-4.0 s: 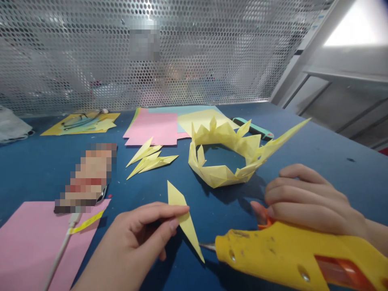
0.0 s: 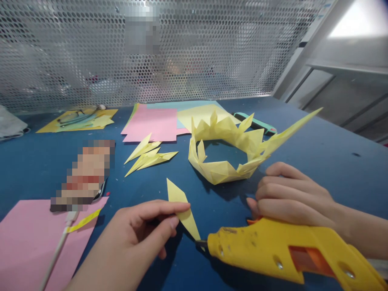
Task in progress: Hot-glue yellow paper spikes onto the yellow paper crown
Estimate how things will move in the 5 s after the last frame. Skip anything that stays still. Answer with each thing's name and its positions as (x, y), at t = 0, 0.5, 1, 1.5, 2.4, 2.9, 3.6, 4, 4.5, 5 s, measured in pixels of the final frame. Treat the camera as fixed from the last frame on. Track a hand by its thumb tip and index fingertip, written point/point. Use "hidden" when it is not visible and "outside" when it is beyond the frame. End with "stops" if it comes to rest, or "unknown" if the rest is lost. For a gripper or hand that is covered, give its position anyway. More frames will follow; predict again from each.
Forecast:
yellow hot glue gun: (285, 247) (286, 241) (285, 241) (286, 244) (281, 243) (281, 234) (275, 231) (275, 219) (277, 219) (276, 226)
left hand: (183, 215)/(190, 206) (183, 222)/(190, 215) (184, 221)/(191, 214) (186, 220)/(193, 212) (185, 218)/(192, 212) (184, 219)/(192, 212) (183, 217)/(190, 208) (182, 221)/(191, 211) (183, 220)/(193, 210) (185, 221)/(195, 211)
right hand: (253, 202)/(254, 211) (255, 199)/(257, 209) (255, 199)/(256, 210) (255, 201)/(257, 214) (254, 202)/(252, 212) (256, 200)/(251, 207) (253, 203)/(249, 206) (259, 205)/(256, 203) (263, 202)/(256, 202) (266, 208)/(250, 202)

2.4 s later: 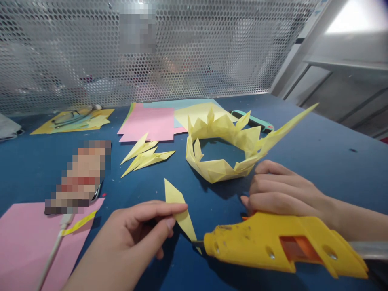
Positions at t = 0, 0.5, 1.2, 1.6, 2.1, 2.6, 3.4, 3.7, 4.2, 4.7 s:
yellow hot glue gun: (279, 242) (279, 232) (273, 229) (273, 217) (275, 218) (274, 225) (280, 225) (281, 232) (279, 235) (276, 233)
right hand: (252, 200)/(249, 210) (253, 198)/(249, 206) (250, 202)/(247, 205) (257, 203)/(253, 202) (261, 201)/(253, 201) (263, 207)/(248, 200) (258, 195)/(252, 200) (252, 197)/(254, 206) (250, 197)/(252, 206) (248, 196)/(251, 205)

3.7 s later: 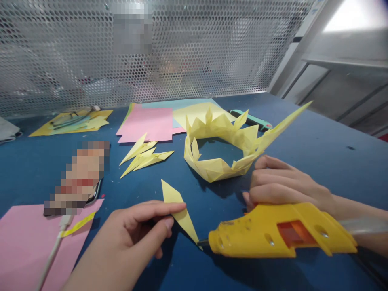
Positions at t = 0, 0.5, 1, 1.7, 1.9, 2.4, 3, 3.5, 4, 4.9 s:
yellow hot glue gun: (278, 230) (276, 233) (273, 231) (273, 211) (276, 195) outside (294, 118) outside stops
folded yellow paper spike: (181, 212) (181, 212) (181, 211) (181, 214) (181, 209) (245, 105) (228, 107) (230, 116) (232, 127) (236, 130)
left hand: (179, 220)/(186, 210) (180, 218)/(189, 209) (182, 219)/(189, 211) (178, 213)/(182, 205) (173, 204)/(176, 198) unknown
right hand: (250, 196)/(252, 205) (247, 196)/(249, 205) (246, 195)/(249, 204) (253, 187)/(256, 192) (262, 181)/(261, 182) (342, 84)/(353, 88) (280, 115)/(304, 111) (257, 181)/(243, 186) (249, 170)/(232, 171) (250, 168)/(231, 167)

